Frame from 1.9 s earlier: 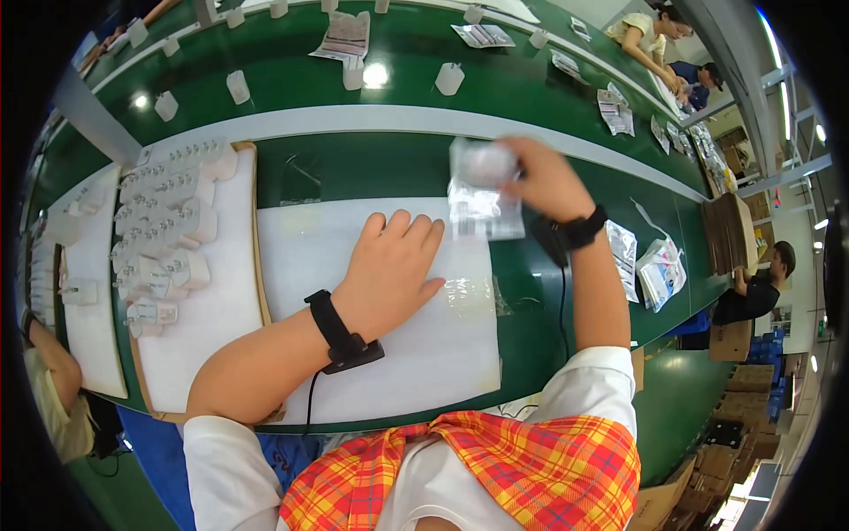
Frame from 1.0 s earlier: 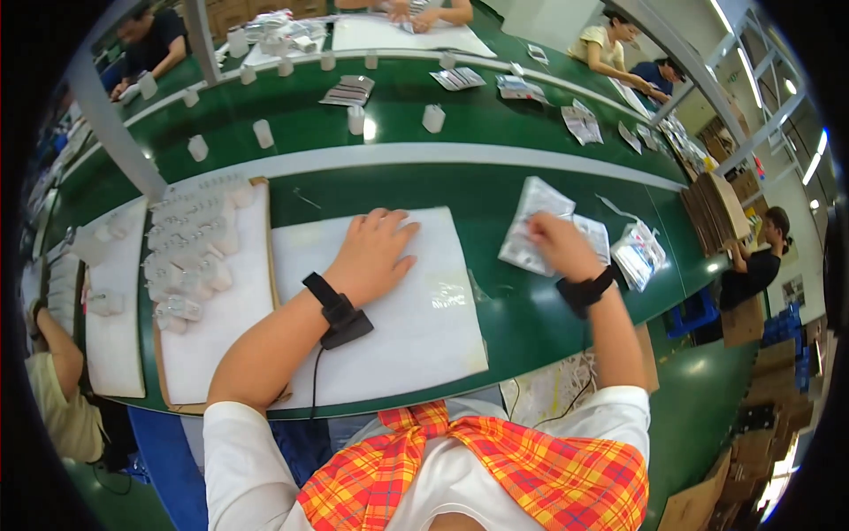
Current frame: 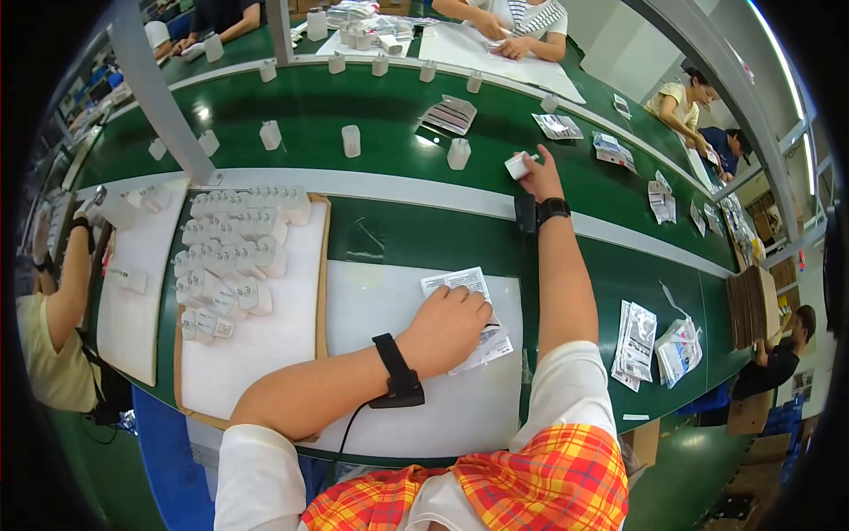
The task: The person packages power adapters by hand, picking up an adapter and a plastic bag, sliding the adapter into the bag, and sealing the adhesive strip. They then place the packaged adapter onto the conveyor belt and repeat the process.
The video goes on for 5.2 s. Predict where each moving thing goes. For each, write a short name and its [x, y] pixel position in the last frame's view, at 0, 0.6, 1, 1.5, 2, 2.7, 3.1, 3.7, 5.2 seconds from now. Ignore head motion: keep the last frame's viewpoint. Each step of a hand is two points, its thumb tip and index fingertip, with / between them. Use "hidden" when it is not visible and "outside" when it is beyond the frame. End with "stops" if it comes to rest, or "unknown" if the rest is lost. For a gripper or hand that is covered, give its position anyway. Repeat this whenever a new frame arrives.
printed plastic bag: [467, 316] [456, 305] [468, 299] [491, 313] [504, 296] [488, 303] [488, 304] [492, 312] hidden
white power adapter: [517, 166] [470, 364] [492, 329] [485, 331] [479, 333] hidden hidden hidden hidden
left hand: [463, 339]/[476, 317] [469, 318]/[470, 277] [475, 333]/[468, 282] [470, 304]/[479, 270] [480, 284]/[480, 282] [455, 324]/[471, 315] [454, 326]/[470, 312] [454, 333]/[471, 314] [459, 326]/[463, 297]
right hand: [521, 156]/[533, 147] [478, 356]/[489, 314] [478, 338]/[497, 296] [495, 331]/[505, 301] [499, 303]/[491, 304] [475, 340]/[471, 330] [472, 338]/[470, 334] [646, 425]/[645, 421] [623, 355]/[625, 344]

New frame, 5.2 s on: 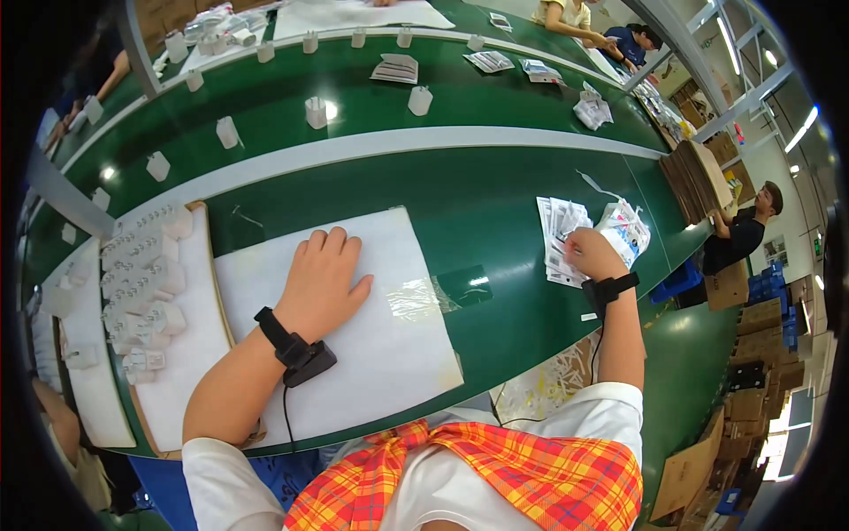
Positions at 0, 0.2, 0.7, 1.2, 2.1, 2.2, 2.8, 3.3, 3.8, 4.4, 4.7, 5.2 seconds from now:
printed plastic bag: [568, 236] [445, 235] [386, 266] [399, 265] [372, 245] [371, 245] [408, 249] [402, 225] [401, 275] [403, 278] [404, 272] [403, 280]
white power adapter: [419, 100] [419, 100] [419, 100] [441, 101] [388, 273] [392, 267] [377, 251] [380, 276] hidden hidden hidden hidden
left hand: [363, 277]/[357, 246] [375, 266]/[375, 229] [374, 296]/[374, 249] [388, 289]/[393, 249] [390, 273]/[384, 233] [388, 279]/[382, 238] [377, 267]/[382, 225] [377, 236]/[382, 234] [375, 305]/[385, 293] stops
right hand: [564, 259]/[563, 248] [458, 255]/[452, 247] [451, 349]/[420, 344] [446, 94]/[464, 89] [398, 297]/[403, 258] [397, 287]/[406, 253] [435, 245]/[434, 231] [412, 242]/[405, 247] [424, 322]/[411, 307] [399, 331]/[398, 321] [396, 323]/[393, 314] [466, 340]/[463, 334]

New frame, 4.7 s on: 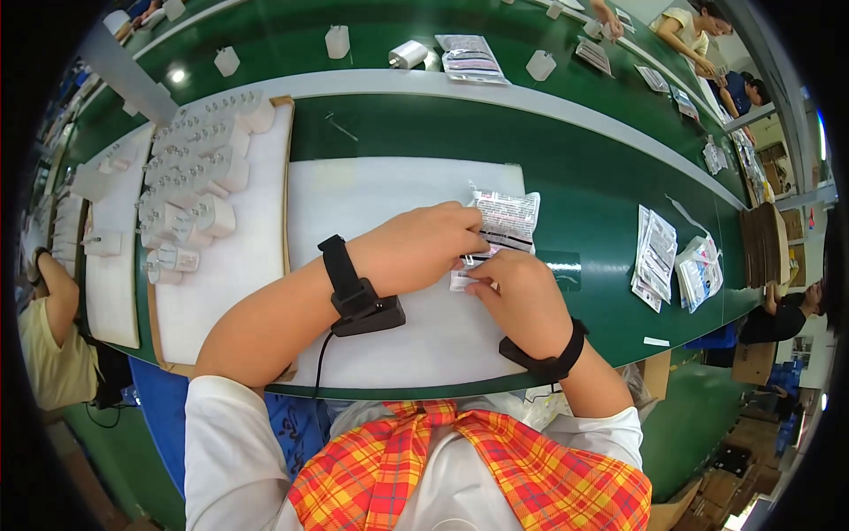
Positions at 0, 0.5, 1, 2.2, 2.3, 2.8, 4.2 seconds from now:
printed plastic bag: [499, 236] [497, 247] [511, 247] [653, 97] stops
printed plastic bag: hidden [659, 254] [659, 254] [659, 254] [659, 255] [451, 211] [439, 207]
white power adapter: [540, 65] [540, 65] [540, 65] [540, 65] [540, 65] [540, 65] [482, 220]
left hand: [457, 260]/[484, 251] [455, 265]/[479, 253] [473, 278]/[480, 261] [447, 242]/[432, 238] [449, 236]/[434, 230] [464, 232]/[471, 198] [457, 223]/[473, 192]
right hand: [476, 288]/[476, 278] [541, 328]/[541, 321] [610, 347]/[631, 317] [651, 249]/[656, 235] [650, 283]/[655, 267] [446, 258]/[426, 240] [483, 243]/[497, 195]

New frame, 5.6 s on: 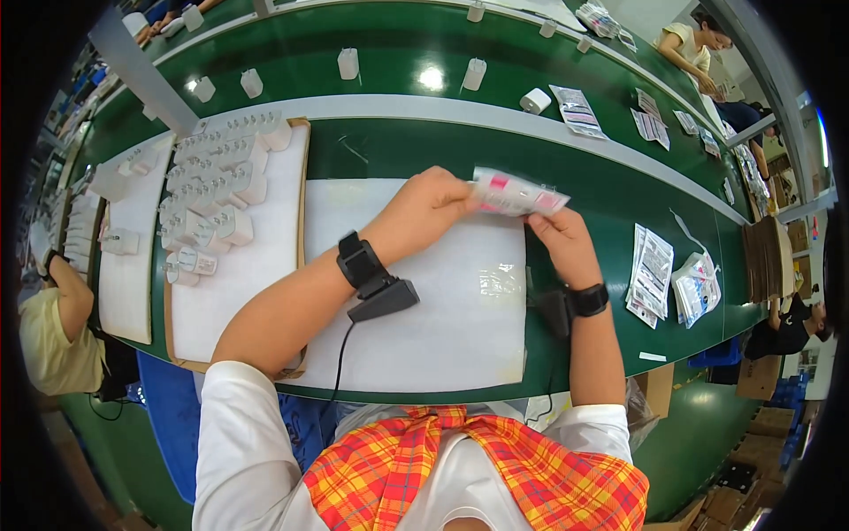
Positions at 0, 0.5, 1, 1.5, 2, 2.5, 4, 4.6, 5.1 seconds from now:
printed plastic bag: [517, 195] [489, 237] [483, 248] [506, 240] [524, 192] [664, 110] stops
printed plastic bag: hidden hidden hidden [654, 265] [654, 265] [652, 267] [454, 227] [454, 215] [467, 210]
printed plastic bag: hidden hidden hidden hidden hidden hidden [499, 246] [488, 260] [479, 271]
white power adapter: [536, 101] [536, 101] [536, 101] [536, 101] [536, 101] [536, 101] [602, 118] [483, 292] hidden
left hand: [471, 206]/[470, 207] [457, 265]/[476, 256] [459, 269]/[478, 255] [471, 276]/[476, 248] [460, 263]/[464, 238] [459, 250]/[467, 227] [451, 260]/[475, 217] [467, 226]/[477, 189] [442, 214]/[471, 176]
right hand: [528, 224]/[519, 214] [479, 287]/[473, 284] [676, 352]/[678, 351] [531, 254]/[553, 198] [535, 213]/[524, 164] [648, 288]/[656, 270] [592, 122]/[596, 103] [495, 273]/[498, 233] [493, 236]/[498, 219]

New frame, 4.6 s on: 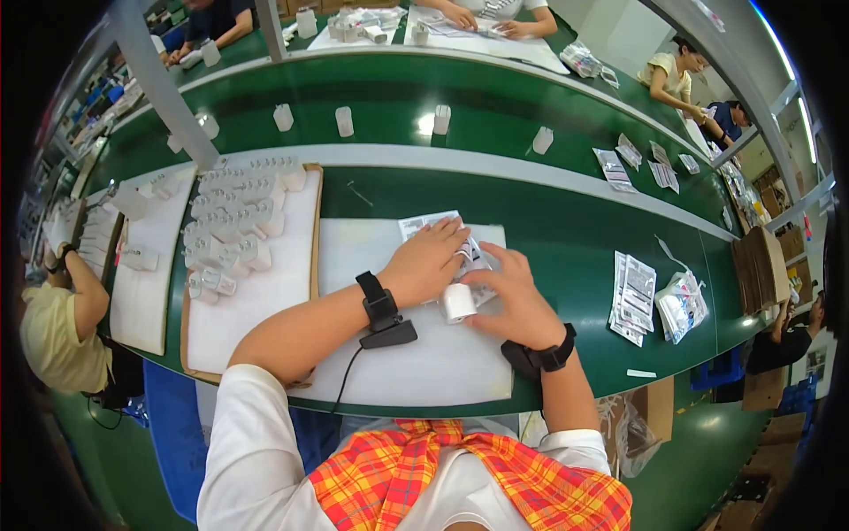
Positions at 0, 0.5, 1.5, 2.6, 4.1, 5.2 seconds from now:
printed plastic bag: [444, 248] [453, 242] [477, 241] [471, 258] [494, 86] [494, 86]
printed plastic bag: [469, 281] [461, 291] [461, 291] [461, 291] [473, 263] hidden
printed plastic bag: hidden hidden [634, 287] [634, 287] [639, 292] [458, 264]
white power adapter: [543, 139] [543, 139] [543, 139] [543, 139] [543, 139] [610, 157]
left hand: [457, 258]/[466, 226] [435, 248]/[459, 214] [447, 252]/[461, 237] [442, 285]/[459, 269] [464, 282]/[473, 267] [428, 306]/[447, 260]
right hand: [481, 298]/[480, 261] [479, 266]/[482, 250] [510, 257]/[498, 251] [620, 333]/[617, 333] [638, 305]/[642, 294] [602, 151]/[631, 142]

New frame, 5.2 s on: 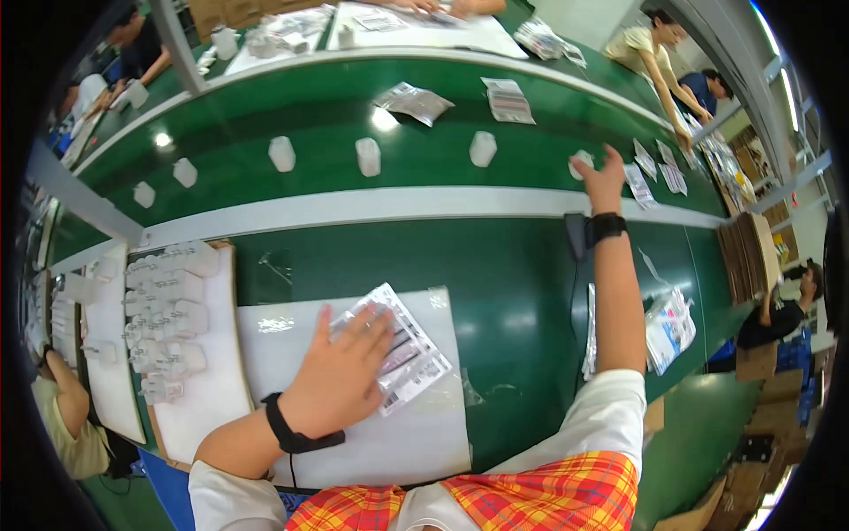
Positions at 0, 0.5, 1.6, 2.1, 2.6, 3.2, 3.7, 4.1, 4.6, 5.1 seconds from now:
printed plastic bag: [394, 348] [389, 334] [388, 314] [391, 309] [399, 305] [405, 309] [408, 324] [421, 321] [430, 298] [427, 402]
white power adapter: [581, 165] [542, 190] [419, 356] [409, 345] hidden hidden [397, 318] [399, 357] [411, 332] hidden
left hand: [374, 383]/[387, 332] [386, 349]/[396, 318] [391, 350]/[393, 295] [396, 322]/[403, 284] [402, 334]/[402, 281] [376, 316]/[391, 279] [396, 325]/[399, 294] [397, 304]/[404, 304] [393, 303]/[403, 290] [382, 410]/[394, 404]
right hand: [571, 157]/[605, 142] [543, 204]/[544, 170] [430, 369]/[419, 328] [407, 361]/[417, 317] [417, 340]/[418, 319] [413, 347]/[409, 334] [443, 341]/[448, 320] [426, 329]/[421, 304] [459, 306]/[447, 286] [486, 411]/[451, 400]

